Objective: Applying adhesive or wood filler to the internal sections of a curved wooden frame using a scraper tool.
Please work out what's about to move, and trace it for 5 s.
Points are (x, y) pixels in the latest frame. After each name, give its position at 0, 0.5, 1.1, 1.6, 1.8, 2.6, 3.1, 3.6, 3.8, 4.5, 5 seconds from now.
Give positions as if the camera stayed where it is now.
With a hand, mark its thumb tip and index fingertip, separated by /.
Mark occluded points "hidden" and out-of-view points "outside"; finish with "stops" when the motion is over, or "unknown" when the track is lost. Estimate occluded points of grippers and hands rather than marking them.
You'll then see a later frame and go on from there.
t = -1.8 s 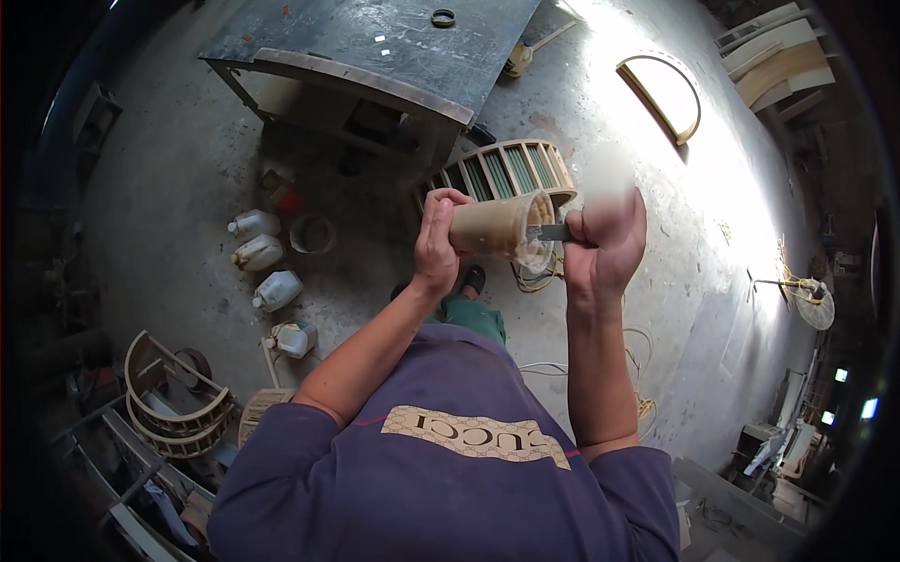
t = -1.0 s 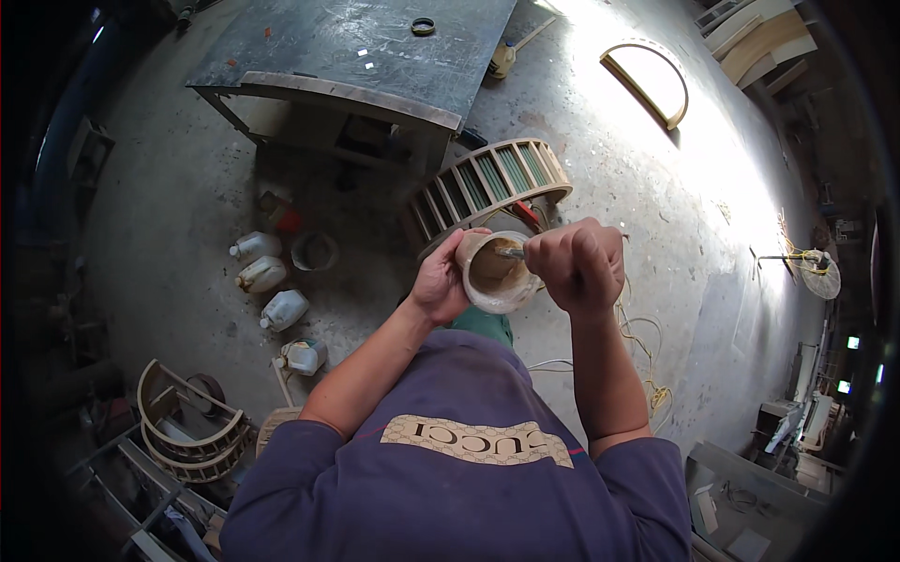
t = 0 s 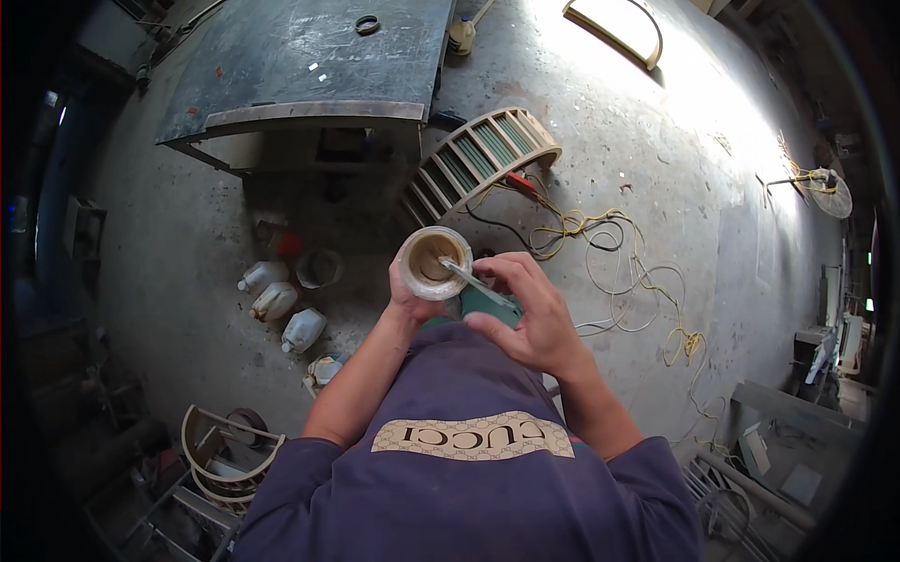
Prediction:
clear plastic cup of beige filler: (435, 264) (401, 269) (394, 247) (404, 252) (389, 258) (321, 283) (332, 279) (347, 269) (351, 272) (376, 262) (389, 259)
long green-handled scraper: (478, 284) (433, 294) (420, 278) (435, 276) (419, 284) (328, 313) (331, 311) (348, 301) (353, 305) (381, 293) (395, 292)
curved wooden frame with green slats: (478, 162) (478, 162) (476, 171) (480, 171) (484, 179) (416, 214) (410, 214) (409, 209) (411, 211) (420, 212) (422, 213)
left hand: (409, 243)/(441, 235) (396, 243)/(419, 238) (385, 226)/(404, 220) (390, 233)/(408, 224) (377, 241)/(394, 230) (323, 261)/(339, 261) (336, 258)/(353, 261) (351, 247)/(369, 249) (353, 251)/(372, 253) (379, 241)/(398, 244) (392, 238)/(408, 240)
right hand: (475, 311)/(486, 265) (559, 246)/(554, 242) (527, 165)/(518, 175) (529, 159)/(521, 161) (535, 171)/(525, 172) (445, 238)/(439, 234) (414, 229)/(411, 225) (420, 222)/(418, 222) (425, 225)/(429, 223) (437, 221)/(434, 222) (454, 265)/(450, 270)

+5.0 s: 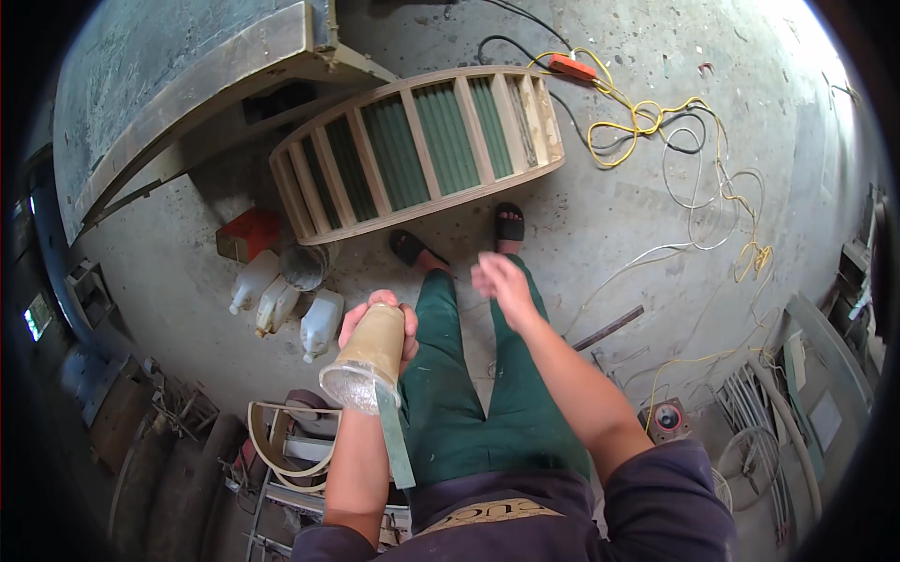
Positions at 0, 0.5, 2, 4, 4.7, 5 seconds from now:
clear plastic cup of beige filler: (367, 358) (461, 356) (603, 133) (566, 121) stops
long green-handled scraper: (394, 434) (486, 395) (632, 125) (666, 109) (657, 104) (659, 106)
left hand: (361, 304)/(391, 302) (448, 317)/(471, 311) (567, 112)/(585, 111) (541, 150)/(549, 112) (541, 154)/(547, 115) (546, 160)/(545, 113)
right hand: (485, 261)/(479, 259) (589, 446)/(607, 442) (654, 148)/(652, 129) (741, 151)/(726, 138) (729, 140)/(715, 130) (730, 140)/(715, 132)

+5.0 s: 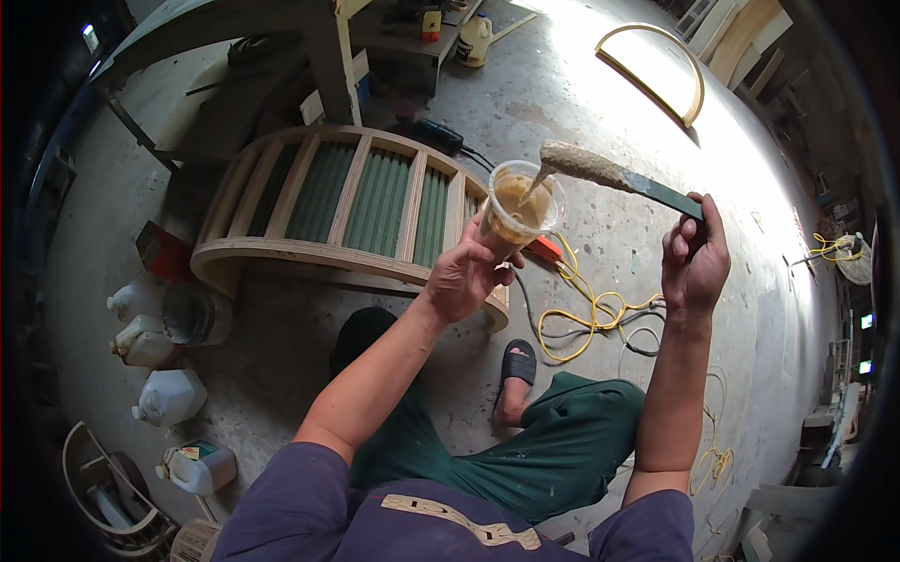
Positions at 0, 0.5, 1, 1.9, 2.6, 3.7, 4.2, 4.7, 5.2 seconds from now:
clear plastic cup of beige filler: (519, 209) (521, 211) (507, 200) (279, 173) (215, 126) (199, 140) (193, 148) stops
long green-handled scraper: (629, 181) (629, 175) (616, 172) (515, 174) (467, 212) (459, 212) (464, 215) (475, 228) (457, 231)
left hand: (489, 253)/(501, 210) (501, 259)/(495, 206) (501, 253)/(489, 202) (316, 230)/(294, 183) (252, 159)/(226, 144) (234, 166)/(219, 151) (228, 172)/(209, 155) stops
right hand: (710, 200)/(693, 196) (708, 196)/(691, 191) (694, 189)/(677, 183) (587, 171)/(573, 174) (496, 232)/(489, 238) (477, 237)/(466, 254) (492, 241)/(480, 264) (509, 259)/(498, 280) (486, 264)/(478, 282)

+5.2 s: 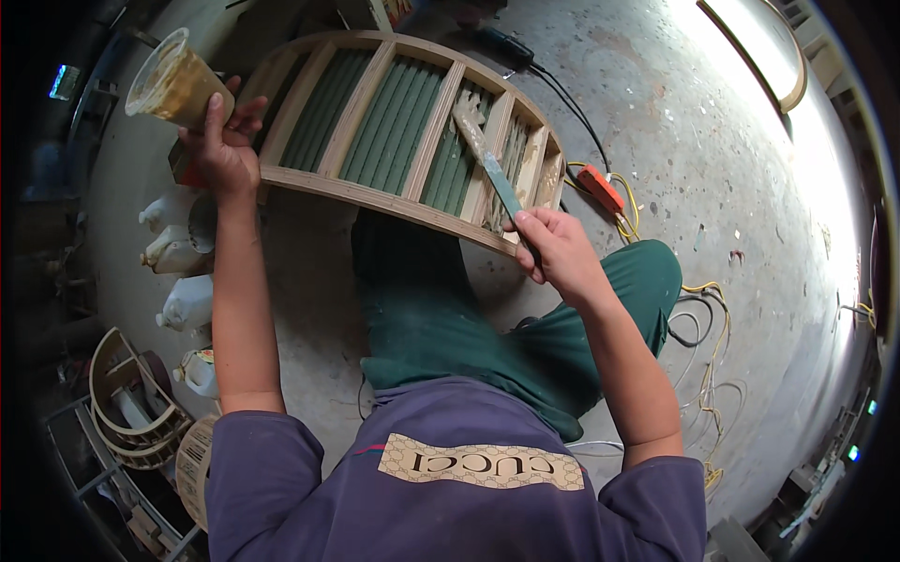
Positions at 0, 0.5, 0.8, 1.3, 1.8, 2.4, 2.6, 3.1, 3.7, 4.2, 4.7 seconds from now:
long green-handled scraper: (491, 166) (521, 240) (545, 220) (522, 166) (509, 121) (521, 154) (526, 171) (537, 112) (525, 136) (543, 116) (484, 126)
right hand: (519, 214)/(507, 232) (572, 281)/(568, 304) (598, 254)/(597, 276) (574, 214)/(568, 191) (545, 180)/(544, 146) (571, 231)/(558, 192) (594, 240)/(576, 202) (587, 134)/(584, 116) (578, 129)/(574, 125) (598, 127)/(587, 126) (510, 194)/(509, 171)

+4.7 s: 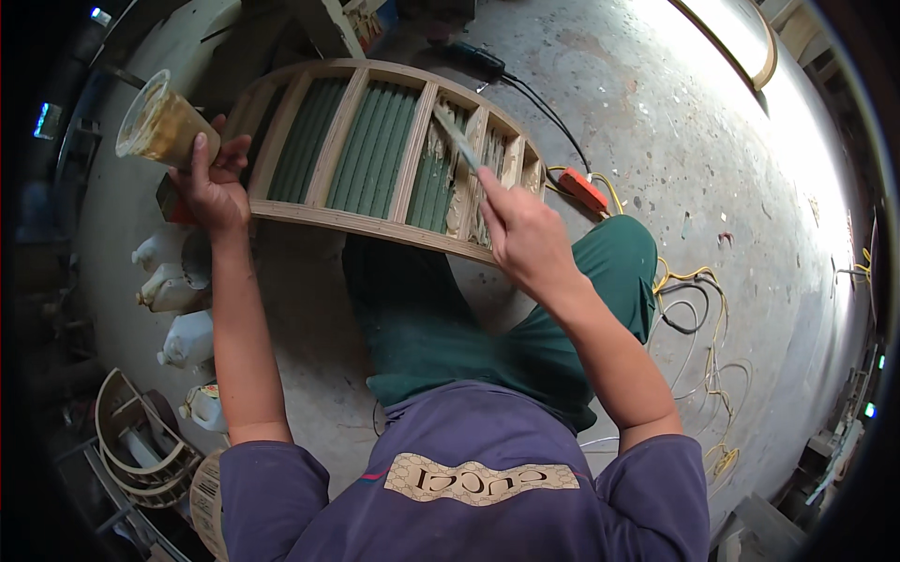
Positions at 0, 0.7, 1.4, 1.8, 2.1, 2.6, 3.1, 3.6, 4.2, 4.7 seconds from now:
long green-handled scraper: (460, 142) (485, 136) (472, 137) (481, 125) (468, 202) (482, 153) (485, 226) (503, 219) (492, 129) (470, 125)
right hand: (491, 206)/(489, 183) (510, 184)/(503, 158) (494, 186)/(499, 174) (501, 167)/(501, 151) (506, 236)/(500, 212) (522, 170)/(515, 156) (538, 233)/(524, 219) (565, 196)/(545, 201) (533, 163)/(523, 134) (500, 182)/(495, 149)

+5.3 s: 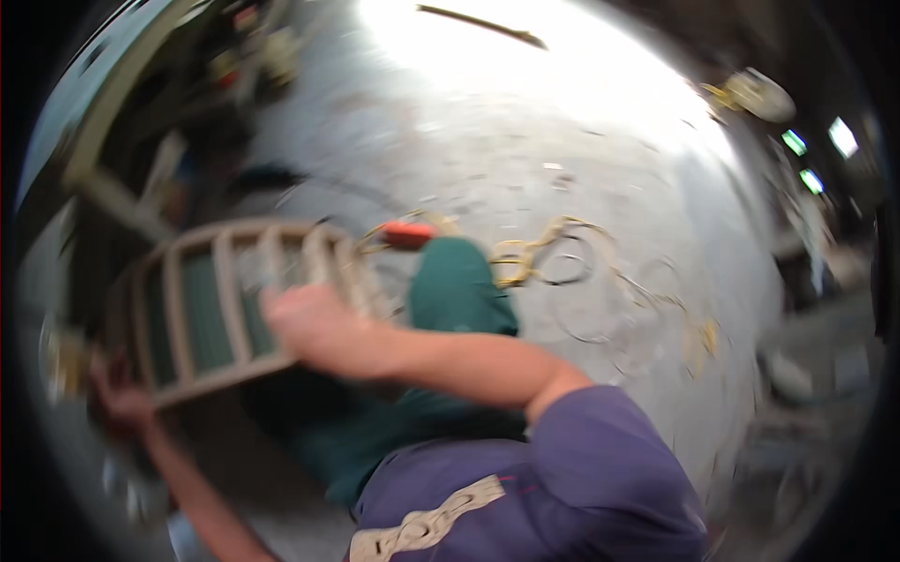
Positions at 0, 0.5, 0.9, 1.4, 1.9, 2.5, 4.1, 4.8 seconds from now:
clear plastic cup of beige filler: (67, 362) (69, 358) (67, 355) (67, 354) (67, 354) (66, 352) (89, 327) (133, 322)
long green-handled scraper: (267, 278) (278, 298) (273, 311) (281, 320) (279, 339) (266, 319) (280, 291) (129, 326)
left hand: (94, 370)/(95, 347) (100, 364)/(96, 342) (95, 359)/(78, 351) (97, 357)/(78, 350) (96, 358)/(79, 351) (98, 356)/(76, 347) (128, 343)/(101, 333) (152, 337)/(102, 334)
right hand: (289, 321)/(287, 313) (312, 330)/(304, 315) (312, 344)/(300, 323) (320, 354)/(307, 329) (322, 369)/(300, 343) (312, 342)/(297, 318) (329, 274)/(318, 263) (136, 293)/(141, 292)

